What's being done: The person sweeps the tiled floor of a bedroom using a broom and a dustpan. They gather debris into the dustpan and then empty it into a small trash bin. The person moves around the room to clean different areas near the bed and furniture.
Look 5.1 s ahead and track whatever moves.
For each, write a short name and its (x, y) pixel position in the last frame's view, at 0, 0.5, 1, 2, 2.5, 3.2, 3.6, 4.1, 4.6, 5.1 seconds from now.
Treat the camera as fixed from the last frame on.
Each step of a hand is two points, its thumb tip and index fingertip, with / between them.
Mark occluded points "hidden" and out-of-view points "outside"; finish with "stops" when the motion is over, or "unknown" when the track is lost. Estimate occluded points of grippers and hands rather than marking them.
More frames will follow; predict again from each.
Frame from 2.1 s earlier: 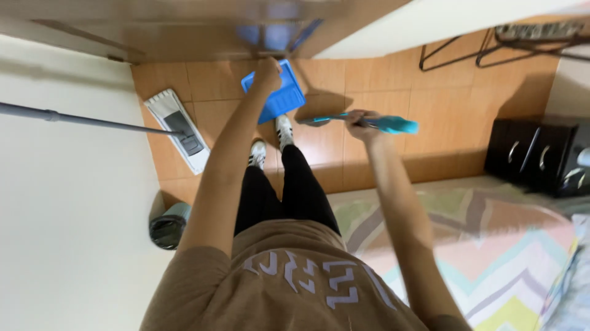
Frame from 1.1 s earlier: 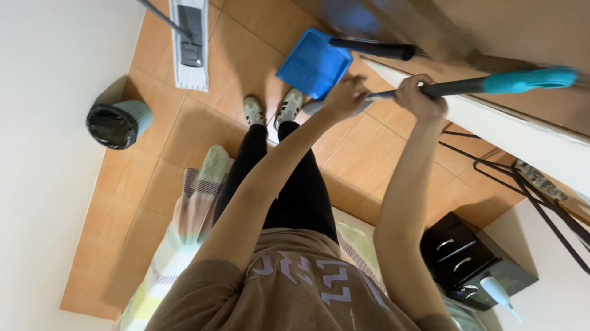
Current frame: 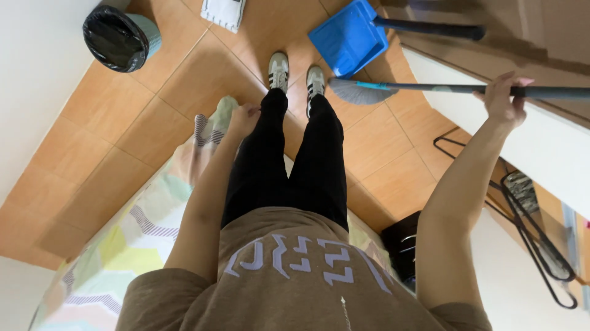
gray and teal broom: (461, 89) (449, 73) (396, 92) stops
small trash bin with black liner: (120, 39) (120, 39) (120, 39) (119, 42) (130, 103) (186, 176) (270, 226) (364, 261) (415, 280) (459, 288)
left hand: (258, 112)/(258, 107) (266, 106)/(267, 102) (234, 104)/(233, 100) (126, 137)/(126, 133) (150, 138)/(151, 135) (226, 167)/(231, 176) (293, 199)/(301, 204) (370, 227)/(381, 229) (417, 258)/(424, 258) (459, 268)/(464, 265)
right hand: (524, 88)/(476, 88) (486, 92)/(447, 84) (341, 71)/(340, 74) (147, 48)/(150, 41) (144, 84)/(140, 77) (169, 149)/(164, 148) (242, 211)/(234, 212) (337, 256)/(333, 259) (387, 276)/(385, 279) (433, 284)/(430, 286)

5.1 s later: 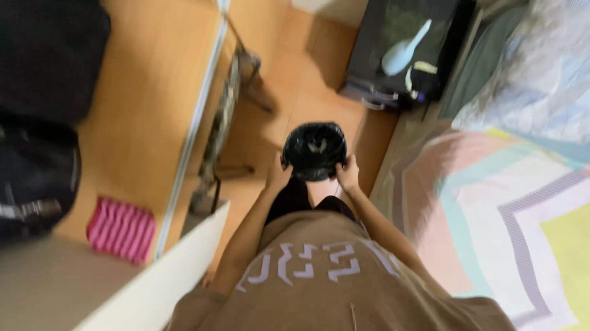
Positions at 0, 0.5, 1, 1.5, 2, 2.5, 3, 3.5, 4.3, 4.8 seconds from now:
small trash bin with black liner: (314, 151) (324, 71) (331, 19) (334, 22) (329, 28) (329, 28) (329, 28) (329, 28) hidden hidden
left hand: (292, 163)/(285, 158) (299, 89)/(293, 83) (311, 39)/(306, 31) (315, 45)/(316, 33) (319, 53)/(319, 51) (296, 90)/(297, 90) (284, 146)/(283, 143) (328, 228)/(325, 224) (319, 314)/(316, 311) outside
right hand: (338, 164)/(344, 162) (345, 95)/(351, 93) (347, 44)/(352, 39) (344, 45)/(352, 39) (336, 62)/(343, 60) (322, 95)/(318, 95) (319, 101)/(317, 101) (286, 165)/(286, 165) (264, 283)/(266, 279) outside

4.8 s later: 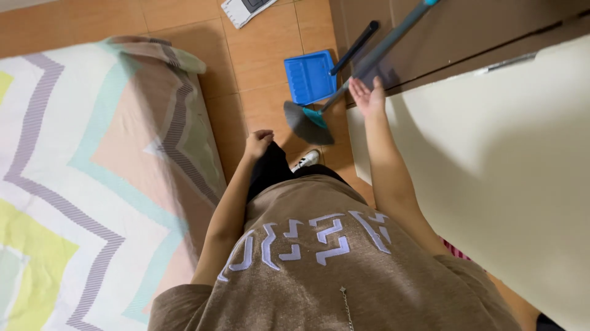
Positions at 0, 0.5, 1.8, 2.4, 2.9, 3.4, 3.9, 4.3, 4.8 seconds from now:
blue long-handled dustpan: (311, 77) (311, 77) (315, 41) (323, 34) (323, 37) (323, 58) (322, 87) (319, 167) (322, 228)
gray and teal broom: (350, 83) (365, 107) (299, 197) (255, 63) (242, 150) (263, 96) (219, 157) (226, 203) (239, 231)
left hand: (270, 135)/(271, 131) (338, 53)/(346, 51) outside outside outside outside (349, 42)/(348, 34) (342, 125)/(335, 121) (332, 224)/(326, 221)
right hand: (377, 76)/(358, 78) (394, 75)/(387, 71) (301, 163)/(299, 165) (251, 17)/(264, 24) (249, 108)/(247, 111) (267, 59)/(267, 61) (218, 142)/(212, 144) (228, 210)/(221, 210) (248, 251)/(243, 252)

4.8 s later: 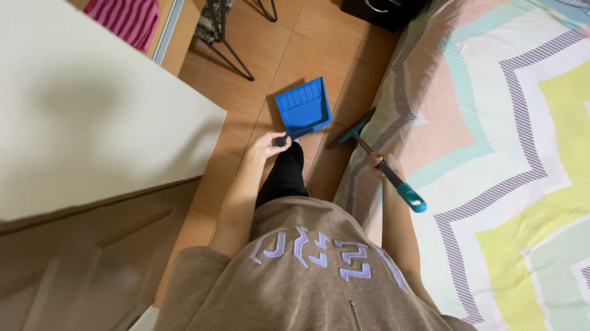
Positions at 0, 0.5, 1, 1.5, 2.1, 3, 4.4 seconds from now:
blue long-handled dustpan: (303, 107) (269, 25) outside outside outside outside outside
gray and teal broom: (373, 155) (375, 116) (389, 81) (434, 26) outside (404, 47) (417, 41)
left hand: (285, 133)/(289, 136) (302, 85)/(300, 87) (309, 55)/(305, 56) (357, 8)/(354, 12) outside outside outside
right hand: (371, 152)/(376, 155) (375, 114)/(381, 117) (393, 72)/(399, 74) (431, 31)/(437, 28) outside (398, 42)/(403, 43) (401, 38)/(408, 36)

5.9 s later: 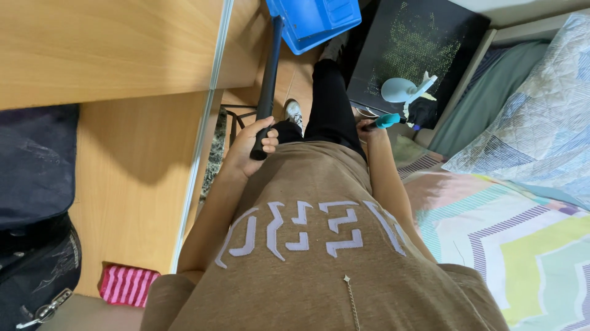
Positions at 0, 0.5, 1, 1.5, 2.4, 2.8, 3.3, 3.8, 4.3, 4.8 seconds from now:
blue long-handled dustpan: (313, 22) (306, 24) (306, 33) (345, 18) (313, 19) outside (287, 8) (280, 33) (291, 34) (306, 29)
gray and teal broom: (376, 124) (377, 132) (376, 131) (386, 124) (369, 139) (379, 162) (385, 167) (403, 185) stops
left hand: (269, 119)/(271, 123) (282, 121)/(282, 126) (279, 131)/(284, 136) (281, 122)/(291, 127) (288, 120)/(289, 124) (295, 126)/(292, 128) (330, 141)/(321, 140) (359, 136)/(346, 132) (374, 139)/(361, 135) (384, 118)/(372, 116)
right hand: (371, 116)/(372, 120) (371, 123)/(370, 126) (373, 120)/(373, 124) (379, 115)/(378, 119) (365, 129)/(366, 132) (373, 150)/(381, 154) (383, 160)/(385, 162) (406, 185)/(398, 185) (403, 187)/(402, 188) (401, 186)/(395, 184)

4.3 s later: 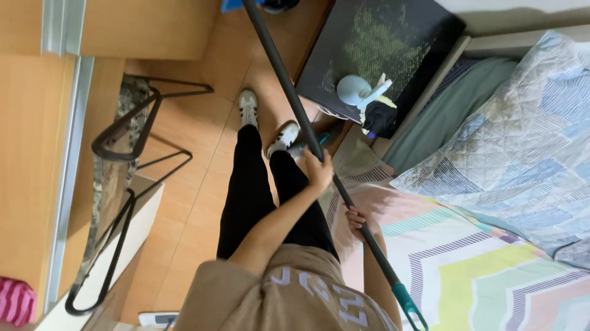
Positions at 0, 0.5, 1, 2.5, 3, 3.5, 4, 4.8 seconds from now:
blue long-handled dustpan: (236, 5) (252, 1) (243, 4) (222, 81) (233, 82) (255, 96) (269, 129) (298, 239)
gray and teal broom: (350, 206) (350, 204) (352, 203) (302, 154) (294, 168) (318, 225) (295, 289) (230, 329)
left hand: (327, 147)/(313, 141) (338, 125)/(326, 121) (323, 148)/(312, 143) (255, 136)/(257, 143) (253, 91)/(254, 95) (239, 115)/(235, 118) (229, 125)/(228, 131) (278, 221)/(277, 227)
right hand: (354, 201)/(353, 204) (351, 201)/(345, 199) (352, 201)/(344, 199) (295, 155)/(300, 160) (291, 177)/(296, 173) (311, 238)/(315, 223) (289, 293)/(291, 282) (223, 330)/(222, 330)

